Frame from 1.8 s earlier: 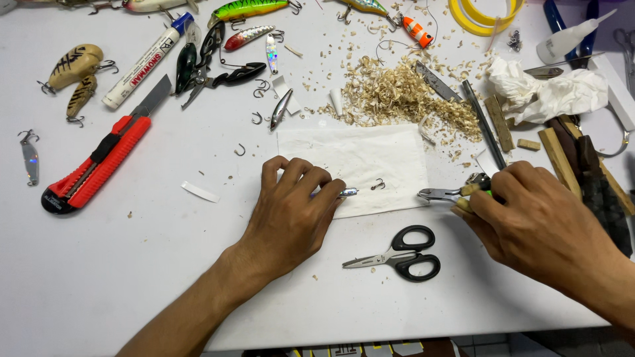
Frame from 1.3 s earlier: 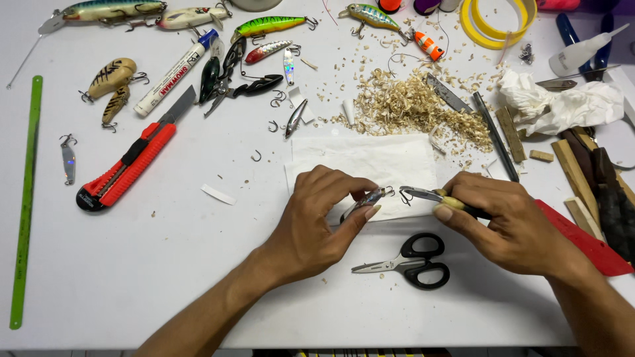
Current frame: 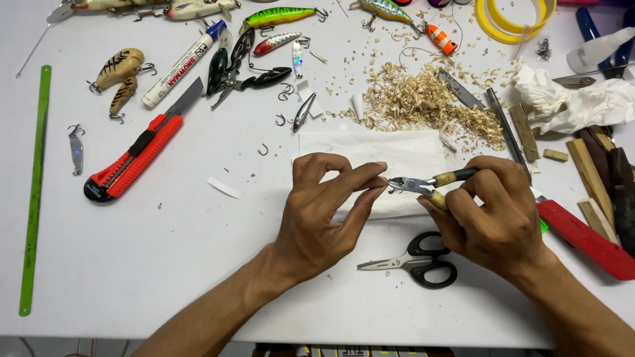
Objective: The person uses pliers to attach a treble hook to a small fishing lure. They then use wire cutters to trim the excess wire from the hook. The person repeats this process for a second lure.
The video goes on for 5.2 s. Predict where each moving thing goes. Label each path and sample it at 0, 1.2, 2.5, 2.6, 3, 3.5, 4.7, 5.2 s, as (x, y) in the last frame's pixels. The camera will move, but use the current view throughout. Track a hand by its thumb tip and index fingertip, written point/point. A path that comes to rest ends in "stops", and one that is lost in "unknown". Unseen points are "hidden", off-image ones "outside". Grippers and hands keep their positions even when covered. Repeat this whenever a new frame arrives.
cutting pliers with black and yellowish handles: (433, 187) (425, 219) (432, 232) (432, 231) (436, 230) (440, 226) (429, 221) (434, 224)
small dark treble hook: (390, 188) (399, 187) (397, 213) (397, 213) (396, 213) (392, 209) (393, 224) (395, 223)
left hand: (379, 186)/(379, 166) (382, 190)/(393, 184) (394, 207)/(400, 183) (392, 206)/(398, 185) (387, 209)/(401, 197) (399, 229)/(405, 186) (389, 217)/(392, 182) (395, 217)/(396, 182)
right hand: (427, 198)/(463, 210) (438, 220)/(443, 266) (444, 232)/(465, 264) (445, 231)/(461, 267) (444, 236)/(460, 267) (437, 238)/(456, 246) (424, 238)/(458, 241) (430, 240)/(464, 241)

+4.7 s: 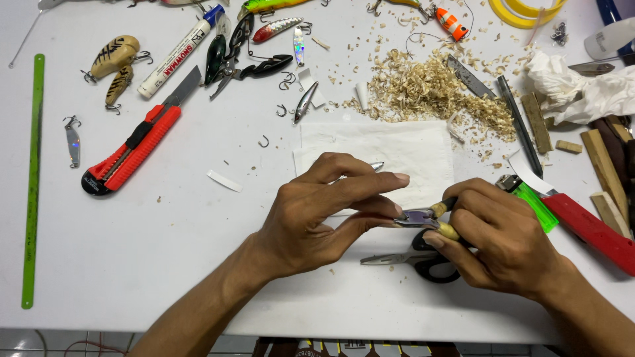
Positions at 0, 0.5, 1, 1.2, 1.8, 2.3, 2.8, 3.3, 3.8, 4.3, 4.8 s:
cutting pliers with black and yellowish handles: (435, 217) (440, 220) (442, 215) (443, 218) (454, 229) (421, 230) (420, 226) (425, 220) (444, 241) (443, 241) (436, 234)
small dark treble hook: (398, 220) (399, 220) (399, 213) (399, 211) (398, 202) (394, 192) (396, 200) (399, 208) (401, 216) (398, 218) (397, 210)
left hand: (393, 213)/(397, 178) (400, 214)/(402, 178) (402, 212)/(413, 194) (394, 219)/(419, 208) (388, 193)/(391, 172) (385, 187)/(386, 168) (385, 185)/(389, 172) (391, 190)/(400, 180) (400, 222)/(406, 172) (400, 225)/(406, 177) (394, 215)/(400, 181)
right hand: (430, 235)/(465, 238) (436, 236)/(471, 238) (440, 233)/(479, 229) (445, 237)/(476, 230) (459, 244)/(439, 247) (437, 230)/(455, 288) (431, 225)/(436, 279) (435, 222)/(449, 263) (458, 235)/(462, 270) (455, 238)/(460, 271) (448, 236)/(464, 275)

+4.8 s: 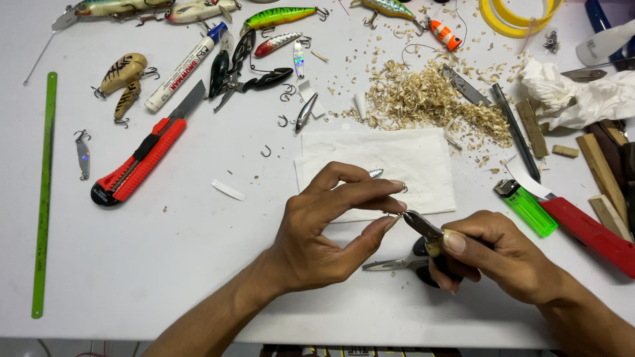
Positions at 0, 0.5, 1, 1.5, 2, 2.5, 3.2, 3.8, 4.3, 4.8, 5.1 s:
cutting pliers with black and yellowish handles: (434, 237) (432, 236) (433, 232) (430, 227) (430, 225) (439, 219) (442, 210) (439, 214) (440, 214) (438, 216) (438, 220)
small silver holographic lure: (368, 176) (368, 176) (368, 176) (368, 176) (368, 176) (370, 173) (372, 171) (391, 194) (389, 195) (380, 198) (367, 203)
small dark treble hook: (395, 214) (395, 213) (399, 210) (400, 206) (401, 202) (401, 199) (404, 187) (407, 189) (408, 190) (408, 194) (408, 198)
left hand: (391, 219)/(395, 186) (390, 212)/(395, 180) (387, 209)/(393, 182) (385, 202)/(397, 192) (387, 204)/(400, 194) (386, 198)/(379, 170) (371, 177)/(375, 157) (383, 198)/(390, 183) (385, 199)/(391, 186) (376, 200)/(403, 183) (379, 203)/(407, 189)
right hand: (445, 239)/(462, 278) (443, 238)/(460, 277) (444, 233)/(448, 278) (437, 231)/(444, 273) (440, 226)/(417, 247) (445, 219)/(438, 257) (458, 204)/(438, 242) (450, 210)/(437, 247) (452, 210)/(441, 249) (450, 212)/(441, 251) (449, 216)/(439, 253)

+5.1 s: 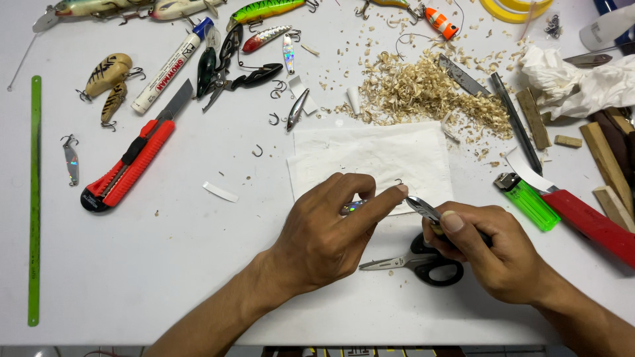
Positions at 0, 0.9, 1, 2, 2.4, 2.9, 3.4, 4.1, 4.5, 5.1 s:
cutting pliers with black and yellowish handles: (435, 218) (436, 225) (436, 225) (432, 223) (430, 221) (434, 226) (434, 226) (437, 230) (436, 233) (436, 237)
small silver holographic lure: (357, 206) (358, 207) (358, 207) (361, 209) (361, 210) (359, 216) (360, 216) (360, 218) (360, 219) (361, 225)
small dark treble hook: (403, 196) (402, 215) (402, 217) hidden hidden hidden hidden (405, 224) (404, 226) (404, 236)
left hand: (373, 203)/(400, 189) (375, 211)/(401, 202) (376, 213)/(403, 205) (357, 210)/(395, 194) (362, 212)/(396, 197) (354, 217)/(401, 209) (354, 219)/(401, 209) (357, 217)/(403, 212) (373, 223)/(401, 217) (358, 227)/(403, 220)
right hand: (446, 215)/(437, 252) (449, 226)/(455, 260) (449, 226)/(455, 260) (442, 220)/(433, 259) (434, 222)/(436, 252) (438, 223)/(447, 259) (440, 224)/(450, 258) (441, 228)/(457, 263) (439, 231)/(456, 263) (441, 237)/(447, 271)

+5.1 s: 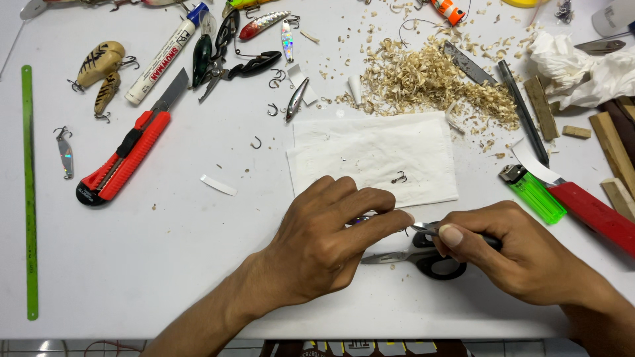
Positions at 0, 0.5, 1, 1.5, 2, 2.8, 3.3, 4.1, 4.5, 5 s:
cutting pliers with black and yellowish handles: (440, 231) (441, 239) (441, 244) stops
small silver holographic lure: (363, 219) (364, 222) (363, 223) (362, 224) (362, 225) (362, 226) (361, 228) (371, 226) (378, 232) (382, 234)
small dark treble hook: (407, 230) (407, 239) (403, 245) (405, 247) (405, 247) (404, 243) (404, 246) (404, 234) (403, 240) (402, 242)
left hand: (359, 221)/(406, 214) (353, 226)/(406, 227) (355, 229)/(407, 232) (359, 234)/(407, 236) (358, 234)/(403, 237) (350, 231)/(401, 232) (349, 234)/(400, 233) (361, 221)/(390, 223) (369, 224)/(401, 221) (369, 229)/(399, 224)
right hand: (444, 230)/(449, 265) (442, 237)/(456, 268) (445, 239)/(462, 273) (445, 244)/(460, 273) (444, 243)/(460, 269) (442, 244)/(435, 255) (443, 247)/(434, 253) (435, 250)/(448, 266) (435, 248)/(460, 288) (436, 252)/(451, 288)

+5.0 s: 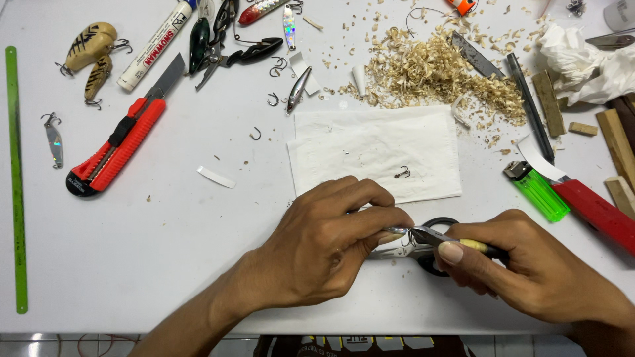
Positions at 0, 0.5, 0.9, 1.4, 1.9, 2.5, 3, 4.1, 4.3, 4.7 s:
cutting pliers with black and yellowish handles: (449, 241) (451, 248) (451, 249) (454, 254) (454, 257) (456, 241) (483, 169) (466, 219) stops
small silver holographic lure: (389, 231) (392, 240) (391, 244) (393, 250) (393, 252) (383, 235) (350, 182) (345, 182) (341, 177) (294, 188)
small dark treble hook: (408, 239) (407, 248) (407, 251) (408, 260) (410, 264) (414, 240) (437, 150) (409, 153) (404, 154) (404, 154)
left hand: (375, 226)/(407, 221) (374, 231)/(412, 233) (373, 233)/(411, 236) (382, 240)/(414, 244) (386, 245)/(412, 250) (379, 230)/(406, 221) (346, 184)/(354, 177) (342, 185)/(328, 187) (349, 195)/(329, 177) (230, 123)/(251, 137)
right hand: (442, 250)/(455, 286) (444, 252)/(471, 293) (443, 255)/(473, 288) (439, 262)/(451, 279) (438, 266)/(446, 278) (443, 252)/(482, 267) (474, 175)/(496, 206) (368, 111)/(359, 74) (274, 74)/(270, 51) (258, 29)/(254, 32)

